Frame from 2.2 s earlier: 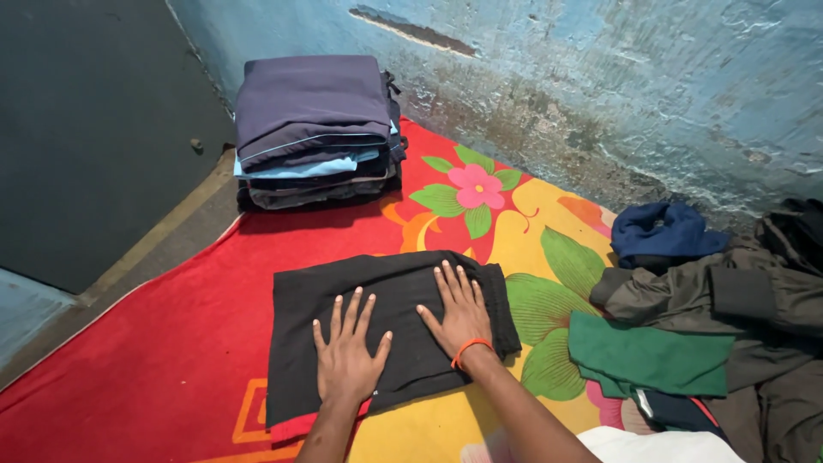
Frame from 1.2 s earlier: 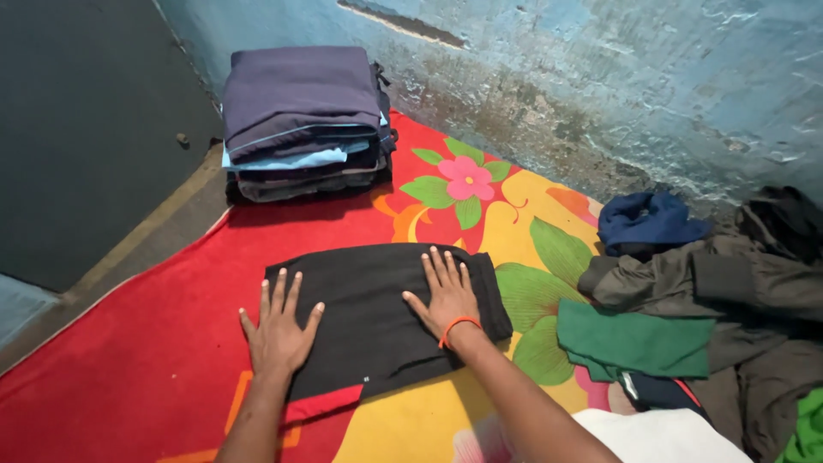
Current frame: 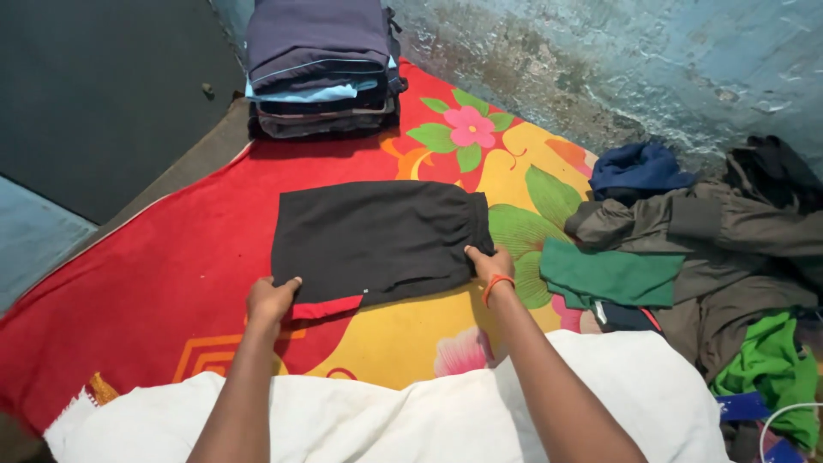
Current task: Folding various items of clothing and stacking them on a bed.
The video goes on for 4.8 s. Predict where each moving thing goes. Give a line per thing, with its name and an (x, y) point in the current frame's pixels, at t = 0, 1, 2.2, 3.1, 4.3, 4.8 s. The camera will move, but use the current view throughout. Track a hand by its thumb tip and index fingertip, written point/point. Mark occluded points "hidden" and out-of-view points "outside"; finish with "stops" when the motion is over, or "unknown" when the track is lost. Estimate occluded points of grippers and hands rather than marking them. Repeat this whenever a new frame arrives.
black shorts with red stripe: (382, 244) (395, 256) (430, 249) (379, 260) (385, 273) (383, 273)
left hand: (295, 281)/(275, 283) (318, 265)/(304, 254) (390, 247)/(362, 239) (249, 230)/(241, 225) (294, 272)/(309, 243) (336, 273)/(337, 243)
right hand: (466, 248)/(479, 254) (488, 275)/(512, 275) (420, 292)/(435, 283) (330, 379)/(329, 345) (445, 262)/(439, 239) (464, 240)/(475, 213)

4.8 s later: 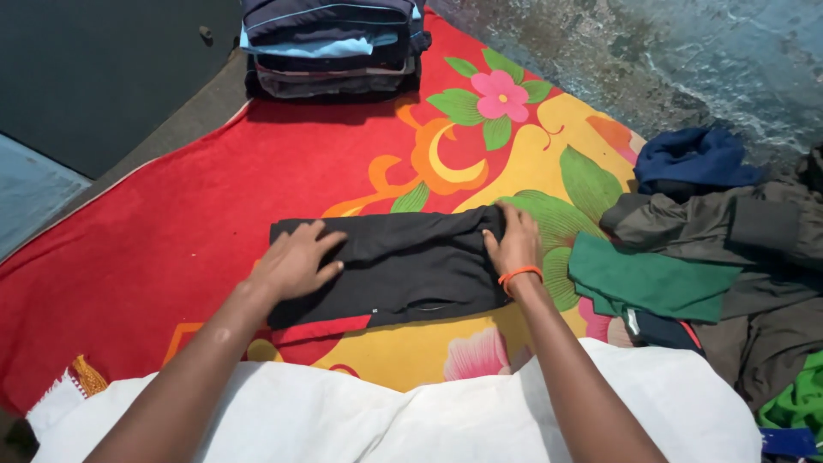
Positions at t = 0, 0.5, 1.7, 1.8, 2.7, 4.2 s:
black shorts with red stripe: (392, 268) (394, 268) (401, 264) (403, 261) (416, 265) (399, 269)
left hand: (340, 265)/(343, 230) (366, 267)/(366, 228) (296, 238)/(267, 240) (297, 241)/(273, 248) (361, 236)/(364, 244) (305, 258)/(288, 250)
right hand: (485, 233)/(500, 203) (383, 274)/(393, 227) (353, 244)/(352, 225) (351, 249)/(349, 231) (371, 273)/(376, 267) (334, 277)/(337, 259)

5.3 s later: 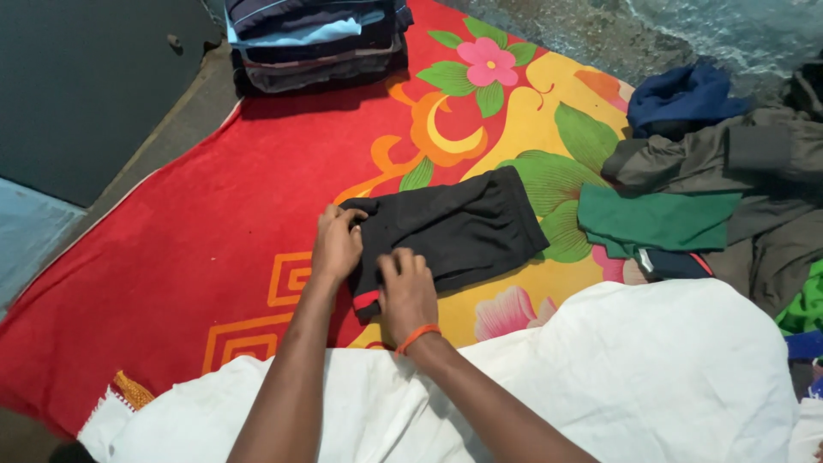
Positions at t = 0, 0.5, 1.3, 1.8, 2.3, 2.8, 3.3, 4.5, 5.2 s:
black shorts with red stripe: (444, 235) (447, 234) (474, 223) (490, 226) (496, 214) (496, 214) (496, 214) (481, 242) (487, 229)
left hand: (359, 226)/(363, 214) (360, 217)/(360, 206) (404, 183)/(413, 170) (516, 170)/(507, 164) (496, 193)/(478, 161) (493, 229)/(482, 195) (503, 237)/(468, 189) (426, 247)/(440, 242) (397, 223)/(389, 220)
right hand: (383, 288)/(385, 257) (360, 311)/(373, 285) (450, 268)/(459, 254) (540, 253)/(547, 246) (539, 230)/(558, 209) (485, 223)/(490, 185) (495, 207)/(507, 172) (524, 239)/(509, 223) (527, 222)/(513, 204)

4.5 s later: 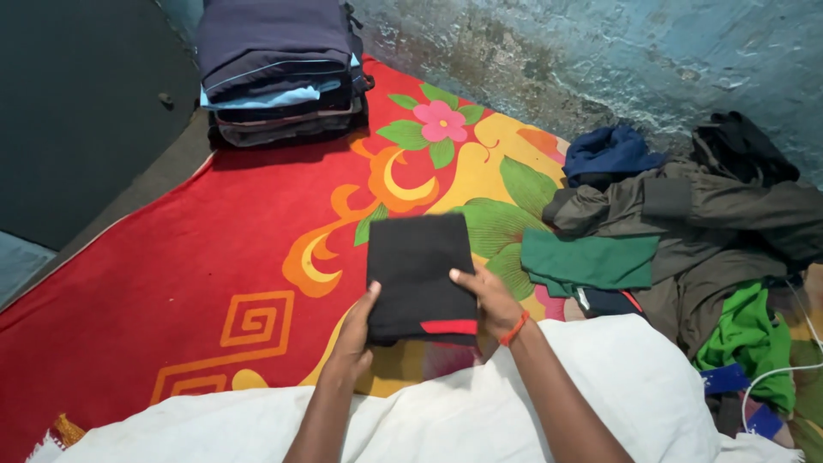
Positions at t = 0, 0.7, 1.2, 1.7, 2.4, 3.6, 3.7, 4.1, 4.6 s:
black shorts with red stripe: (419, 277) (425, 265) (357, 161) (258, 30) (254, 28) (266, 18) stops
left hand: (369, 282)/(386, 278) (345, 260)/(340, 257) (355, 288)/(336, 261) (343, 286)/(339, 279) (348, 297)/(333, 277) (348, 271)/(330, 248) (350, 270)/(331, 247) (352, 283)/(335, 252) (364, 318)/(342, 277)
right hand: (455, 273)/(445, 259) (459, 258)/(450, 242) (392, 144)/(384, 131) (307, 11)/(302, 18) (231, 33)/outside (353, 295)/(357, 265) (356, 303)/(359, 269) (375, 338)/(373, 298) (377, 355)/(375, 307)

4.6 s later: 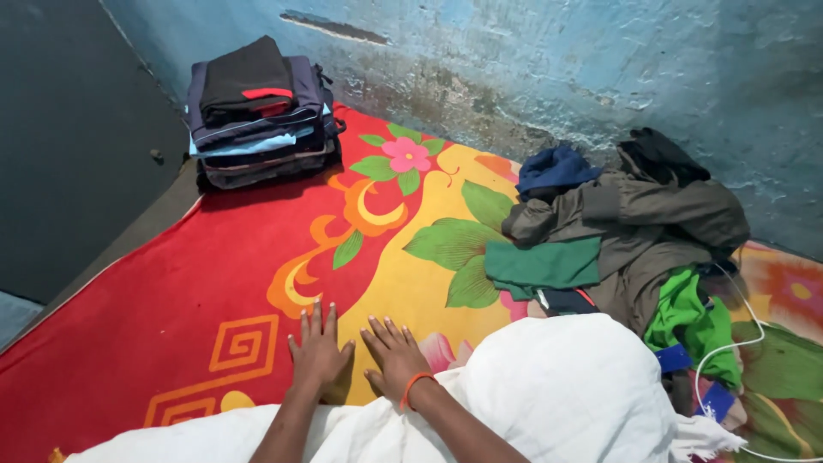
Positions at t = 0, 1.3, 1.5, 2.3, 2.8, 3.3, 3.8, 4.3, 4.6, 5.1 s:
dark green garment: (543, 265) (543, 265) (543, 265) (544, 268) (531, 283) (569, 266) (598, 301) stops
blue long underwear pants: (556, 171) (556, 171) (556, 171) (556, 171) (556, 171) (556, 171) (556, 171) (555, 167) (544, 174) (508, 206)
left hand: (352, 341)/(329, 303) (362, 349)/(334, 302) (363, 349)/(335, 302) (362, 349)/(333, 306) (361, 344)/(333, 302) (364, 344)/(333, 302) (365, 345)/(335, 302) (365, 348)/(334, 303) (364, 355)/(333, 304) (366, 336)/(340, 293)
right hand: (366, 375)/(362, 328) (370, 368)/(368, 327) (379, 353)/(380, 324) (489, 273)/(489, 267) (421, 346)/(419, 345) (615, 245)/(639, 241) (515, 254)/(531, 230) (539, 179)/(578, 152) (528, 194)/(578, 160) (505, 230)/(509, 223)

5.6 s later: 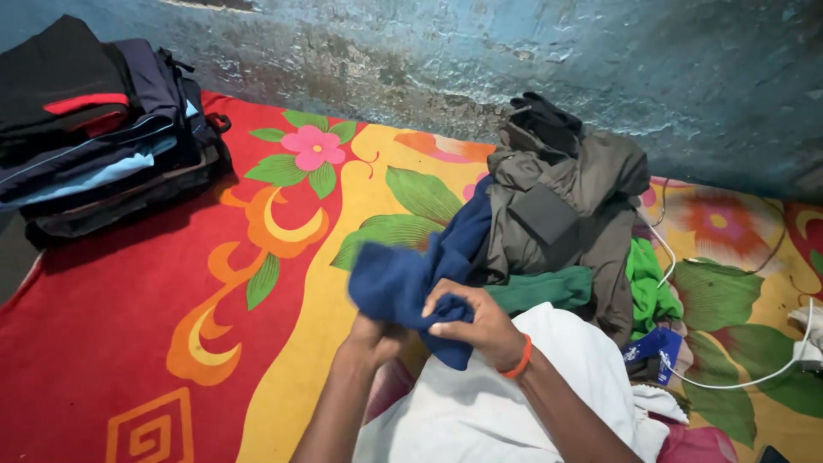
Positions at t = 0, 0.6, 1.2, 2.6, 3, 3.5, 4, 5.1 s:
blue long underwear pants: (424, 277) (431, 215) (374, 170) (317, 313) (304, 278) (293, 305) (302, 310) (254, 336)
olive-grey jacket: (568, 206) (571, 202) (604, 176) (565, 211) stops
left hand: (399, 286)/(419, 284) (425, 205)/(416, 167) (336, 156)/(325, 111) (337, 448)/(348, 391) (60, 411)/(48, 386) (325, 408)/(288, 352) (284, 449)/(294, 435) (101, 427)/(105, 383)
right hand: (434, 331)/(432, 318) (485, 248)/(478, 219) (546, 251)/(560, 222) (364, 341)/(351, 345) (424, 323)/(398, 315) (363, 356)/(358, 335) (386, 296)/(401, 285) (362, 339)/(389, 313)

